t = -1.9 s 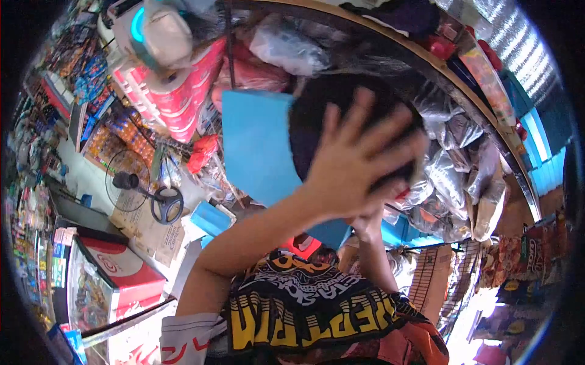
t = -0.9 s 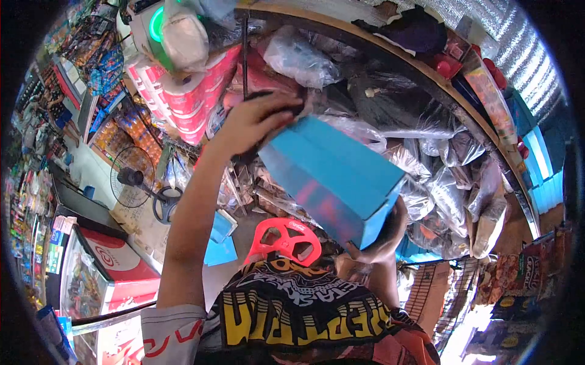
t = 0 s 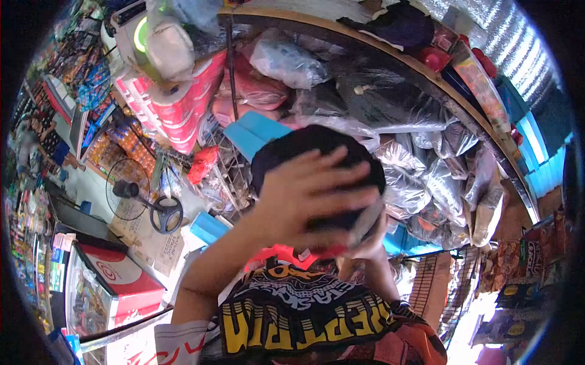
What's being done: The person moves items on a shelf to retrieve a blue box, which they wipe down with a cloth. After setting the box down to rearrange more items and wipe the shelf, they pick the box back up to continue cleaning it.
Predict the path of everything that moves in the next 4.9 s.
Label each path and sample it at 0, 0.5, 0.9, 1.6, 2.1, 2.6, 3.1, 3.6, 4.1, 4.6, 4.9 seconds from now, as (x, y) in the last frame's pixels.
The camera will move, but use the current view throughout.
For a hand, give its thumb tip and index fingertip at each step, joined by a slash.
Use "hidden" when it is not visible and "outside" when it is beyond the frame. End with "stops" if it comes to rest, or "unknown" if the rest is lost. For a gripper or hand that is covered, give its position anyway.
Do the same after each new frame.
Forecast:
blue cardboard shoe box: (297, 172) (310, 175) (307, 181) (311, 180) (291, 179) (323, 180) (357, 153) (336, 164) (323, 179) (306, 184) (289, 175)
round dark cloth with red and cream edge: (318, 187) (284, 166) (262, 158) (256, 142) (321, 187) (292, 150) (276, 149) (336, 176) (309, 172) (287, 180) (286, 173)
left hand: (344, 238)/(369, 193) (319, 200)/(315, 167) (289, 183)/(283, 157) (271, 151)/(268, 136) (363, 218)/(383, 174) (340, 166)/(331, 119) (308, 160)/(298, 126) (373, 210)/(386, 176) (213, 134)/(226, 127) (220, 191)/(232, 178) (232, 209)/(234, 182)
right hand: (329, 242)/(367, 197) (334, 245)/(371, 192) (335, 240)/(368, 193) (331, 235)/(362, 186) (332, 245)/(370, 193) (349, 235)/(387, 182) (393, 223)/(407, 193) (391, 212)/(383, 191) (401, 206)/(380, 191) (386, 188)/(366, 180) (329, 185)/(357, 135)

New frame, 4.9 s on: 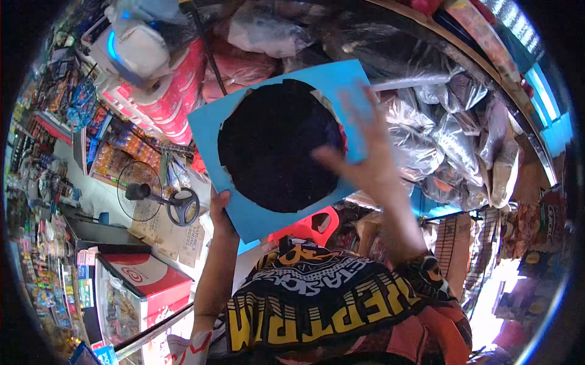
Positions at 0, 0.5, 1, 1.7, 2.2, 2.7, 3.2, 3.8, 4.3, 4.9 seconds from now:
blue cardboard shoe box: (282, 148) (261, 138) (245, 122) (196, 143) (227, 127) (250, 154) (284, 143) (288, 150) stops
round dark cloth with red and cream edge: (282, 146) (362, 117) (336, 115) outside outside stops
round purple and black cloth: outside outside outside outside outside (327, 75) (231, 136) (237, 128) (332, 140) (339, 126)
left hand: (225, 194)/(227, 165) (215, 218)/(209, 183) (201, 216)/(199, 181) (160, 233)/(165, 212) (168, 222)/(178, 193) (217, 224)/(205, 192) (220, 202)/(212, 175) (177, 151)/(161, 133) (368, 175)/(372, 116) (389, 141)/(382, 102)
right hand: (321, 153)/(343, 92) (354, 112)/(367, 85) (319, 130)/(328, 96) outside outside (300, 103)/(315, 63) (267, 156)/(260, 107) (369, 163)/(343, 152) (339, 194)/(357, 149) (323, 203)/(352, 160)

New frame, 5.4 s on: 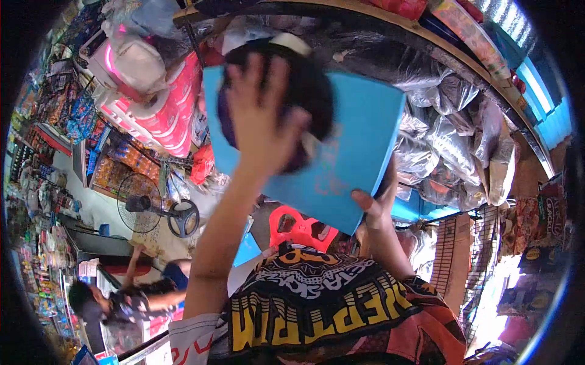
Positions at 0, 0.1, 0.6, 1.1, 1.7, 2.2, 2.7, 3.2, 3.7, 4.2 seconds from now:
blue cardboard shoe box: (311, 141) (304, 121) (325, 119) (312, 111) (310, 120) (317, 129) (307, 152) (301, 177) (291, 164) (281, 143)
round purple and black cloth: (276, 105) (330, 146) (269, 125) (312, 160) (283, 154) (231, 132) (302, 134) (312, 155) (318, 138) (297, 176)
left hand: (309, 112)/(283, 63) (364, 184)/(367, 132) (296, 136)/(273, 92) (347, 200)/(346, 148) (323, 175)/(303, 123) (238, 123)/(214, 97) (336, 150)/(323, 100) (227, 182)/(213, 162) (245, 200)/(239, 175) (273, 197)/(233, 165)
right hand: (349, 195)/(375, 138) (363, 188)/(386, 138) (372, 185)/(389, 140) (387, 183)/(382, 151) (372, 176)/(373, 148) (366, 196)/(378, 157) (350, 200)/(369, 161) (382, 196)/(365, 182) (397, 160)/(436, 131) (273, 211)/(292, 149)

